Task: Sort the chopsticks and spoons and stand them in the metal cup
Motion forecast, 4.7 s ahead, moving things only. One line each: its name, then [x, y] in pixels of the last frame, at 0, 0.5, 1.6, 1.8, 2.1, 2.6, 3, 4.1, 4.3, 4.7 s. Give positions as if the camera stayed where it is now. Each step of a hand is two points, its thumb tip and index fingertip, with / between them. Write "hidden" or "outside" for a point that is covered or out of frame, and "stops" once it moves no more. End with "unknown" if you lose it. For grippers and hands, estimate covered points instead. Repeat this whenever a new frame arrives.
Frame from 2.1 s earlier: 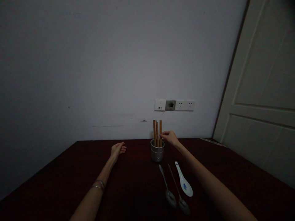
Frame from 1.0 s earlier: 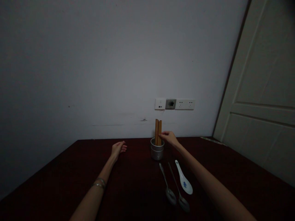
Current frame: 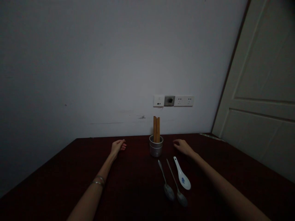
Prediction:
shorter metal spoon: [166, 184] [166, 184] [166, 184] [166, 184] [168, 183] [168, 170] [160, 146] [154, 137] stops
left hand: [125, 140]/[125, 142] [126, 140]/[126, 143] [162, 175]/[169, 173] [163, 177]/[169, 177] [163, 177]/[168, 178] [163, 167]/[164, 168] [161, 150]/[161, 151] [158, 143]/[156, 146] stops
right hand: [174, 144]/[172, 142] [180, 152]/[177, 148] [181, 152]/[178, 148] [180, 151]/[178, 148] [180, 151]/[178, 148] [181, 152]/[178, 148] [180, 152]/[178, 148] [180, 147]/[178, 145] [174, 140]/[172, 140] [157, 142]/[156, 141]

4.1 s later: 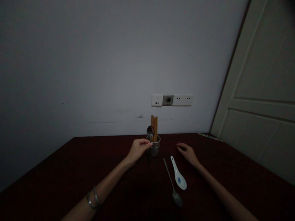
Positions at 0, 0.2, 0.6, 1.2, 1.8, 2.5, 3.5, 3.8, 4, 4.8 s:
shorter metal spoon: [151, 137] [152, 137] [152, 137] [152, 138] [157, 123] [154, 134] stops
left hand: [154, 143]/[152, 146] [154, 145]/[152, 146] [154, 144]/[153, 145] [154, 145]/[153, 146] [148, 140]/[148, 139] [141, 142]/[143, 145] [143, 145]/[144, 150] [142, 142]/[142, 145] [142, 140]/[141, 141] [142, 143]/[142, 148]
right hand: [178, 147]/[176, 145] [171, 140]/[169, 140] [153, 142]/[152, 141] [151, 141]/[152, 142] [157, 122]/[157, 123] [154, 135]/[154, 135] [154, 135]/[154, 136] [153, 137]/[154, 138] stops

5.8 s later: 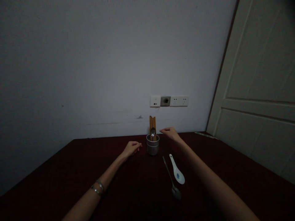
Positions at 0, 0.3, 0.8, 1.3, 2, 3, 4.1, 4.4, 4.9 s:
long-handled metal spoon: [171, 179] [171, 179] [171, 179] [172, 178] [171, 178] [156, 113] [148, 126] [148, 129] [149, 132]
left hand: [141, 143]/[141, 147] [140, 141]/[141, 143] [158, 156]/[158, 157] [168, 178]/[173, 178] [168, 179]/[170, 179] [159, 110]/[157, 111] [149, 125]/[148, 125] [149, 130]/[148, 130] [149, 133]/[148, 133]
right hand: [161, 131]/[160, 133] [175, 141]/[174, 142] [181, 151]/[180, 148] stops

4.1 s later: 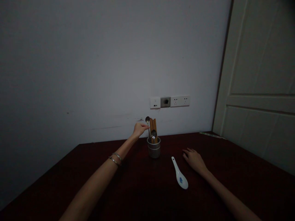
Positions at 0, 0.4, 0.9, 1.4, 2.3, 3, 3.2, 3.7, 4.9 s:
long-handled metal spoon: [149, 128] [149, 132] stops
left hand: [150, 127]/[149, 128] [150, 132]/[149, 133] [150, 135]/[150, 135] unknown

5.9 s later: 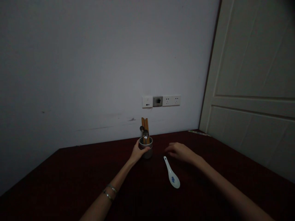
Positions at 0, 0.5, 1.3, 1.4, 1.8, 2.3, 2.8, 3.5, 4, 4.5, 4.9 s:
white ceramic soup spoon: [172, 174] [172, 174] [171, 173] [171, 173] [172, 173] [171, 173] [172, 173] [171, 149] [155, 129] [151, 130] [150, 133]
right hand: [171, 153]/[165, 152] [171, 159]/[163, 160] [169, 165]/[170, 168] [169, 166]/[171, 168] [175, 173]/[181, 177] [176, 178]/[183, 185] [177, 180]/[182, 185] [179, 148]/[179, 152] [159, 123]/[159, 124] [151, 124]/[151, 123] [147, 126]/[148, 125]

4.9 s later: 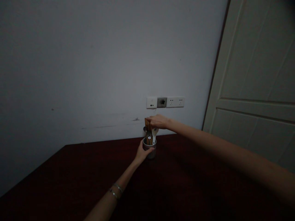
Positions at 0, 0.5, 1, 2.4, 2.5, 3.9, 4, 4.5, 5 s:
white ceramic soup spoon: [154, 133] [153, 140] stops
left hand: [153, 148]/[147, 139] [153, 148]/[147, 138] [153, 148]/[147, 139] [153, 148]/[148, 138] [153, 148]/[148, 139] [153, 151]/[147, 139] [151, 152]/[145, 139] [129, 150]/[125, 144] [125, 150]/[122, 146]
right hand: [152, 126]/[152, 125] [149, 134]/[150, 134] [149, 139]/[150, 138] [160, 145]/[157, 140] [159, 147]/[156, 141] [156, 153]/[153, 141] [157, 153]/[155, 141] [169, 152]/[168, 144] [169, 152]/[168, 146]

